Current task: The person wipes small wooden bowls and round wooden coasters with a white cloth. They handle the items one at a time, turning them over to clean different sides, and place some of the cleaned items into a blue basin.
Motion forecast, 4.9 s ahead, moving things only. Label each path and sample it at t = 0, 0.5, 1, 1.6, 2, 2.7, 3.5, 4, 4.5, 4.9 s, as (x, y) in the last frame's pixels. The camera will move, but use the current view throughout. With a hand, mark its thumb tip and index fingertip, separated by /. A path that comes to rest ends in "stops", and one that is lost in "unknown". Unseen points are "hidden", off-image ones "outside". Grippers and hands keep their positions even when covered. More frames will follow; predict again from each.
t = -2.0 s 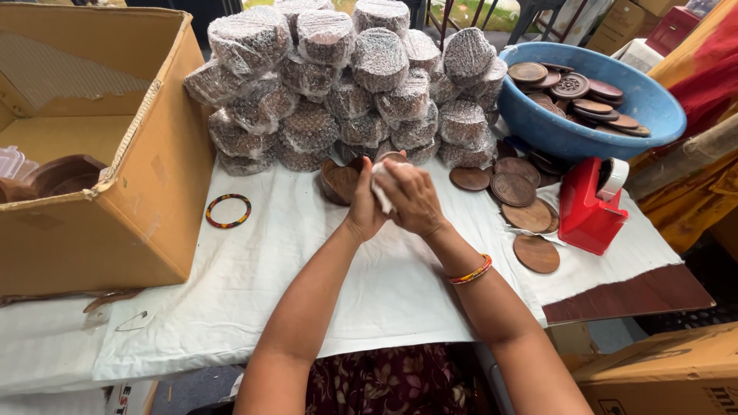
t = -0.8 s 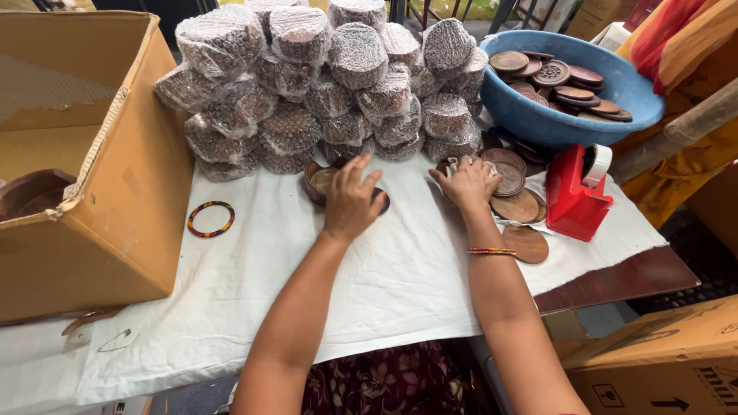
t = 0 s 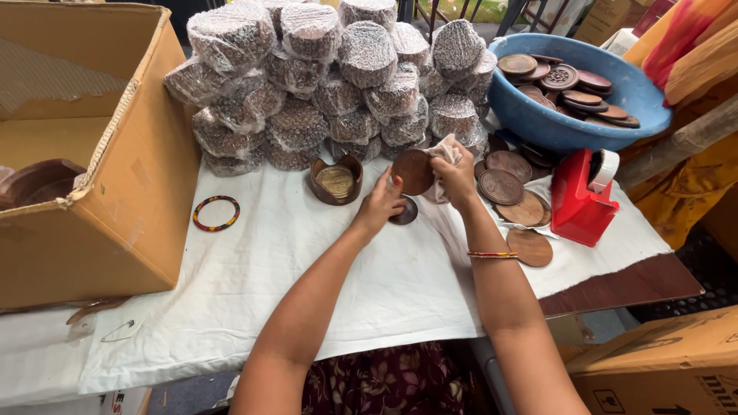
white cloth: (444, 158) (390, 172) (391, 161) (382, 166) (386, 166) (383, 155) (380, 178) (380, 178) (388, 163) (382, 171)
brown round wooden coaster: (413, 172) (384, 183) (377, 179) (370, 177) (370, 178) (358, 178) (367, 177) (368, 177) (373, 161) (380, 184)
left hand: (397, 177)/(389, 167) (367, 164)/(379, 158) (365, 167)/(375, 158) (354, 163)/(375, 160) (351, 162)/(374, 161) (349, 158)/(363, 150) (450, 396)/(490, 383) outside (443, 229)/(454, 213) (350, 152)/(388, 153)
right hand: (433, 159)/(434, 151) (387, 184)/(390, 163) (393, 184)/(387, 162) (384, 190)/(377, 170) (391, 185)/(385, 165) (371, 196)/(361, 162) (385, 185)/(382, 174) (387, 184)/(383, 173) (391, 171)/(390, 159) (382, 193)/(379, 178)

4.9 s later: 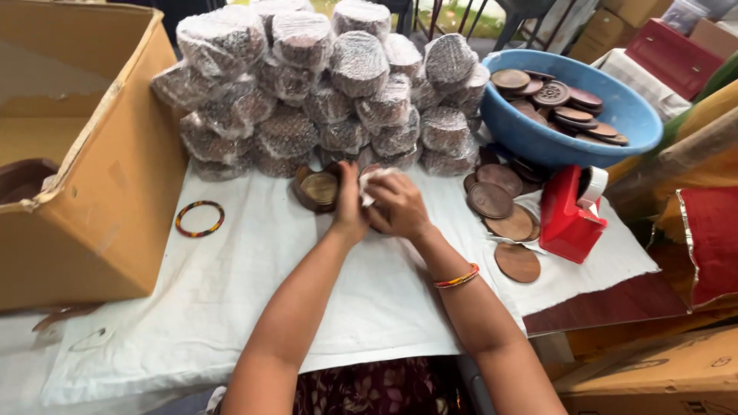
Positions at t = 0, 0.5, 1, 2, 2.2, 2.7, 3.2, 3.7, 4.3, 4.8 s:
white cloth: (371, 183) (367, 184) (364, 175) (390, 173) (402, 172) (376, 173) (387, 163) hidden hidden (374, 160)
dark round wooden coaster: (381, 221) (381, 221) (381, 221) (381, 221) (381, 221) (381, 221) (381, 221) (381, 214) (390, 185) (374, 191)
brown round wooden coaster: (369, 196) (366, 182) (355, 191) (366, 181) (376, 183) (358, 177) (338, 171) (328, 174) (320, 176) (320, 176)
left hand: (339, 163)/(379, 164) (349, 169)/(367, 163) (333, 165)/(371, 161) (344, 167)/(369, 166) (355, 170)/(367, 166) (341, 166)/(377, 164) (370, 184)/(336, 137) (346, 180)/(338, 176) (381, 178)/(370, 162) (355, 168)/(382, 171)
right hand: (371, 206)/(368, 190) (372, 201)/(368, 186) (367, 199)/(357, 171) (390, 175)/(391, 166) (381, 175)/(386, 166) (363, 200)/(359, 184) (394, 179)/(386, 164) (380, 201)/(375, 187) (389, 187)/(394, 176) (380, 176)/(378, 166)

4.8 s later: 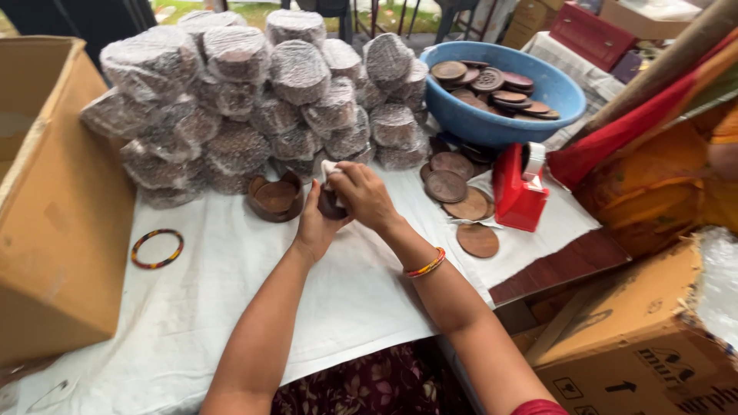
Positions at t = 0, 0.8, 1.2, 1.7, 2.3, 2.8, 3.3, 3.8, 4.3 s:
white cloth: (330, 171) (328, 166) (360, 162) (325, 181) (353, 164) (359, 158) (366, 143) (372, 199) (372, 199)
dark round wooden coaster: (332, 202) (347, 199) (354, 197) (344, 191) (332, 183) (278, 161) (276, 175) (277, 194) (277, 194)
blue plastic basin: (502, 93) (502, 93) (502, 93) (502, 93) (502, 93) (502, 93) (502, 93) (495, 101) (488, 100)
left hand: (312, 181)/(340, 180) (304, 173)/(337, 160) (357, 193)/(357, 185) (282, 178)/(324, 163) (336, 182)/(332, 157) (306, 167)/(289, 148) (305, 175)/(294, 168) (421, 166)/(418, 150) (465, 104)/(454, 118)
right hand: (337, 186)/(333, 176) (329, 180)/(329, 161) (377, 150)/(361, 161) (317, 215)/(309, 188) (354, 165)/(357, 159) (356, 159)/(360, 155) (362, 150)/(375, 133) (470, 112)/(475, 94) (489, 111)/(492, 122)

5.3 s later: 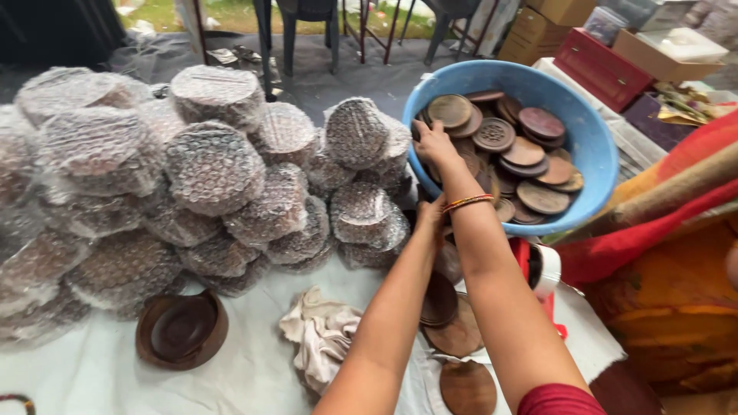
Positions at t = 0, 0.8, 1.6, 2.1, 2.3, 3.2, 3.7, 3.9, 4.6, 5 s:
bunch of dark wooden coasters: hidden hidden (465, 186) (458, 187) (474, 170) (453, 269) stops
left hand: (452, 188)/(438, 189) (452, 192)/(436, 185) (458, 195)/(437, 187) (459, 198)/(435, 186) (457, 197)/(440, 190) (462, 197)/(449, 199) (459, 196)/(441, 193) (458, 197)/(438, 196) (460, 197)/(442, 196) (465, 197)/(445, 192)
right hand: (409, 141)/(415, 117) (413, 160)/(420, 132) (460, 178)/(442, 171) (451, 194)/(437, 172) (467, 176)/(459, 149) (468, 243)/(473, 235) (431, 150)/(454, 118) (432, 154)/(454, 131) (460, 124)/(472, 118) (433, 147)/(444, 126)

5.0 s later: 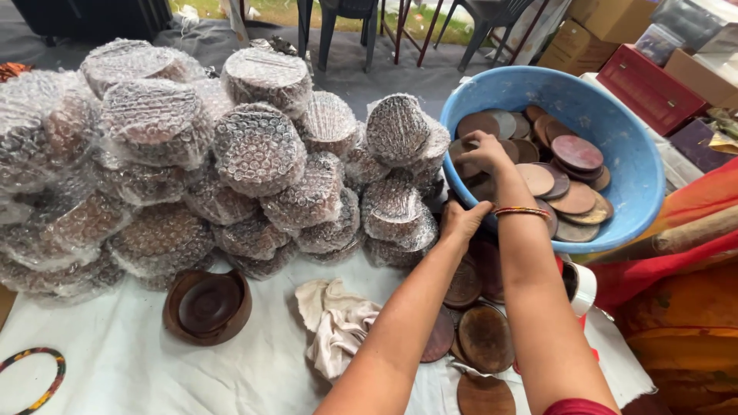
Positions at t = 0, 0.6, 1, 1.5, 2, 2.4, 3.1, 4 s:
bunch of large wooden coasters: (473, 161) (474, 170) (473, 163) (478, 152) (558, 175) (503, 305) (483, 336) (483, 336)
right hand: (462, 151)/(475, 132) (456, 164)/(477, 144) (456, 160)/(463, 137) (466, 153)/(471, 124) (546, 178)/(558, 134) (506, 288)/(505, 255) (512, 183)/(531, 173) (514, 168)/(524, 158)

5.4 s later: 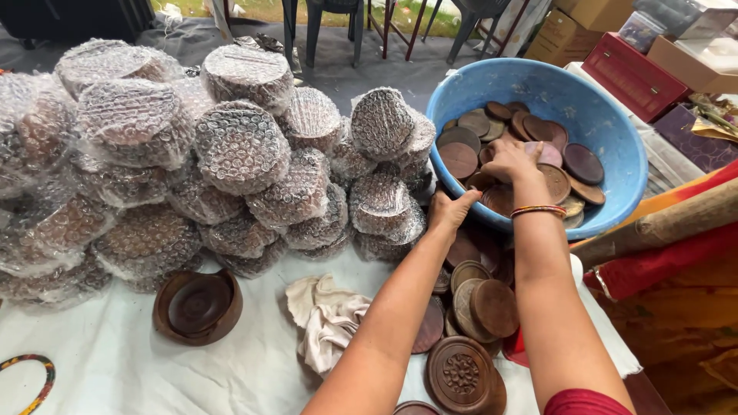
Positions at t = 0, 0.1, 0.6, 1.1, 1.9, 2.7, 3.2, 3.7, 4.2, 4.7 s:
white cloth: (325, 318) (325, 318) (325, 318) (325, 318) (325, 318) (325, 318) (325, 318) (328, 316) (308, 286) (343, 277)
blue plastic basin: (536, 148) (539, 150) (538, 151) (540, 147) (527, 154) (550, 158) (531, 173) stops
bunch of small wooden coasters: hidden hidden (494, 187) (496, 181) (588, 131) (544, 269) (477, 268) (455, 278) stops
left hand: (479, 194)/(463, 195) (480, 195)/(463, 193) (480, 193)/(460, 189) (480, 192)/(461, 189) (504, 184)/(456, 175) (499, 187)/(484, 162) (400, 263)/(387, 235) (202, 317)/(166, 294) (228, 336)/(194, 320) (178, 322)/(160, 290)
right hand: (484, 170)/(493, 152) (481, 172)/(492, 151) (476, 192)/(482, 154) (482, 192)/(475, 163) (569, 155)/(615, 117) (539, 278)/(539, 244) (493, 249)/(500, 228) (327, 359)/(334, 307) (296, 326)/(308, 315) (344, 322)/(357, 284)

